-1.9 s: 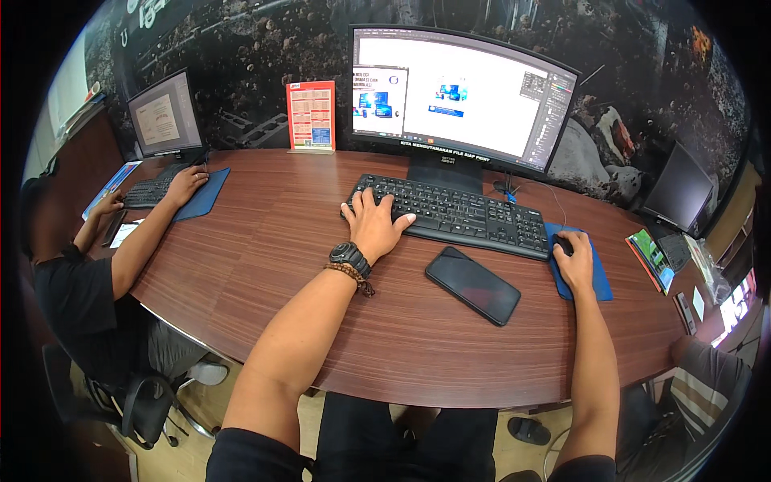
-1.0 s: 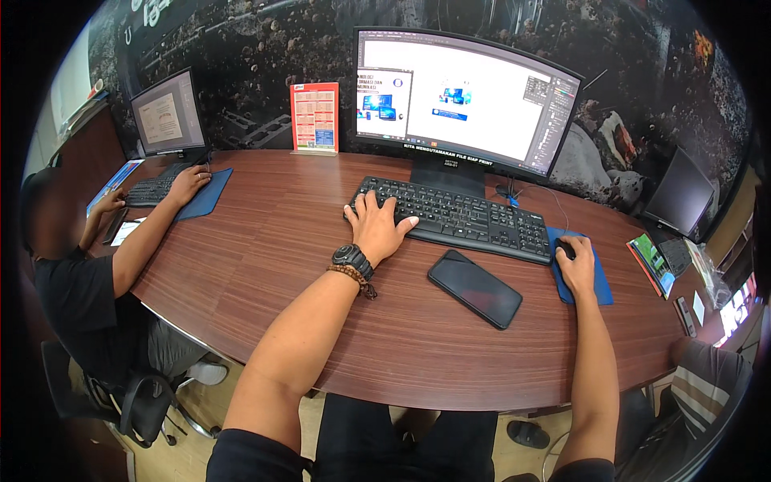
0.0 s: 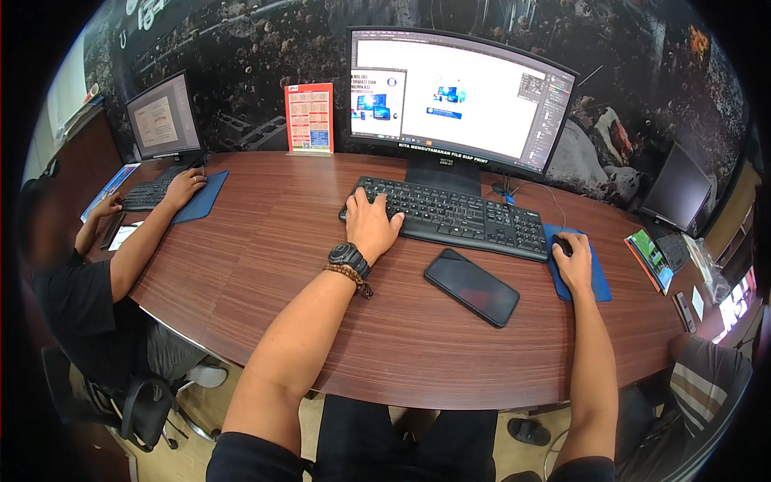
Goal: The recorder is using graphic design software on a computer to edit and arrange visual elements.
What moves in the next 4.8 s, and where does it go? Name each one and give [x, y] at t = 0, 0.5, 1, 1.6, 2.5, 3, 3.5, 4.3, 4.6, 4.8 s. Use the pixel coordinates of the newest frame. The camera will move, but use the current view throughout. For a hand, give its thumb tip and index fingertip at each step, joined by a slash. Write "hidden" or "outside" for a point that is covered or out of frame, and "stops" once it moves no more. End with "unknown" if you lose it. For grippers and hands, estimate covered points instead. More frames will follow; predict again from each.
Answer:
left hand: [399, 216]/[381, 197] [399, 217]/[381, 198] [399, 217]/[381, 199] [398, 217]/[380, 200] [405, 216]/[381, 198] [406, 216]/[381, 199] [412, 219]/[390, 199] [395, 222]/[355, 205] [397, 222]/[357, 209] unknown

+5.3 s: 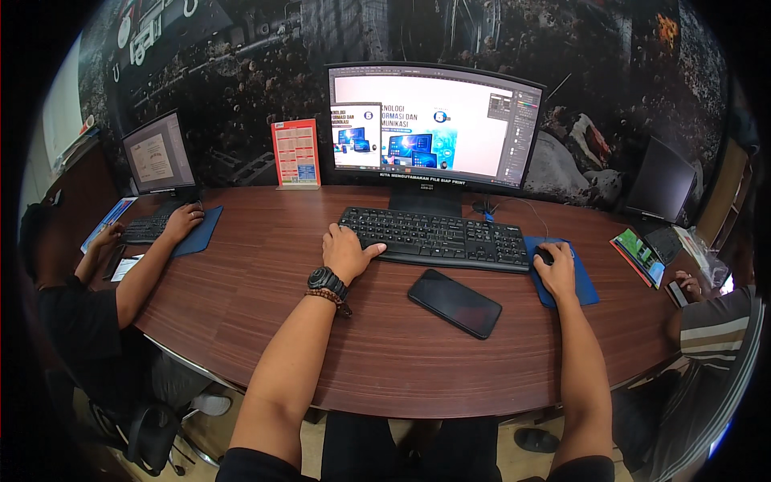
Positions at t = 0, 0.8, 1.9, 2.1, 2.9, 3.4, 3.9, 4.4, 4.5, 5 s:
left hand: [383, 248]/[344, 238] [380, 243]/[348, 234] [378, 241]/[359, 228] [384, 240]/[358, 223] [387, 243]/[359, 224] [387, 242]/[359, 224] [387, 243]/[359, 225] [388, 244]/[363, 225] stops

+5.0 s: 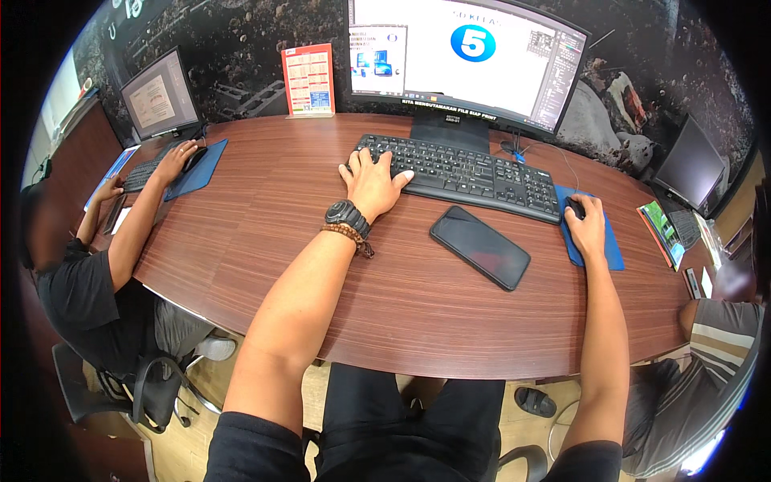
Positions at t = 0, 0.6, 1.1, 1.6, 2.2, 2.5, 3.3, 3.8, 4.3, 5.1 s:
left hand: [409, 174]/[386, 154] [426, 187]/[429, 174] [411, 173]/[390, 148] [407, 177]/[382, 151] unknown

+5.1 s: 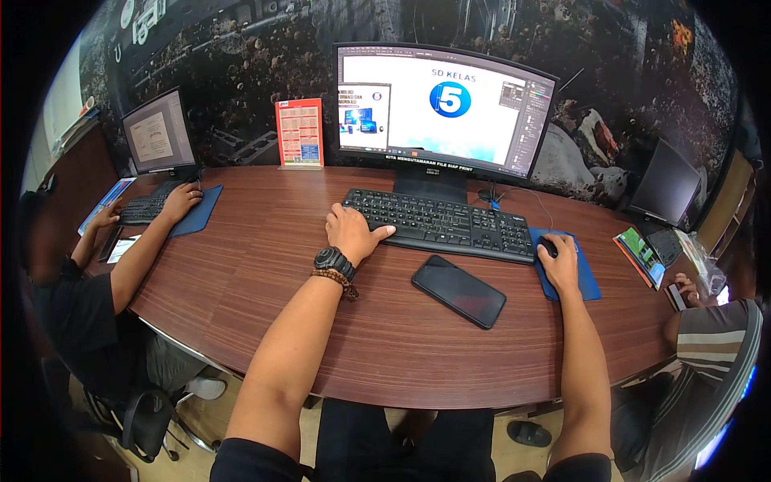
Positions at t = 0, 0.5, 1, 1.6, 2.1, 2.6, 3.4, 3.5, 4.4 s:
left hand: [391, 230]/[348, 218] [391, 230]/[348, 219] [391, 230]/[348, 218] [392, 230]/[348, 219] [392, 230]/[348, 219] [396, 216]/[364, 194] [392, 228]/[369, 212] [393, 228]/[370, 212] [391, 230]/[369, 205]

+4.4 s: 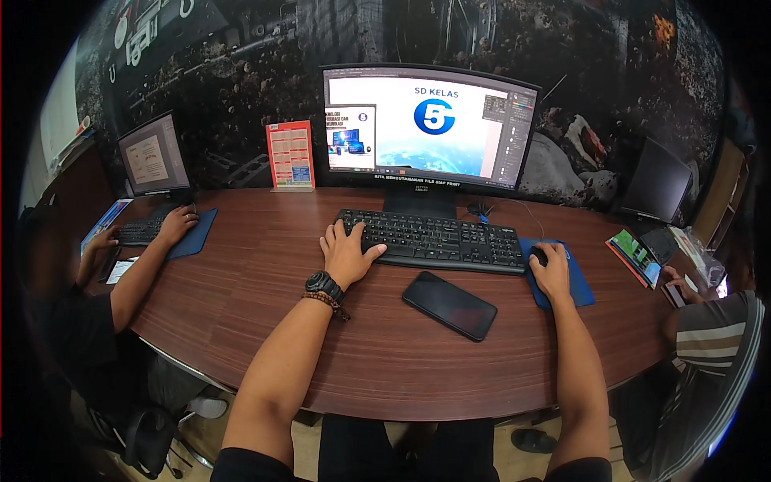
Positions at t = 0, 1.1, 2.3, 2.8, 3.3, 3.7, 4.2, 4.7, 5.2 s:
right hand: [535, 258]/[539, 245] [483, 266]/[483, 252] [539, 260]/[542, 249] stops

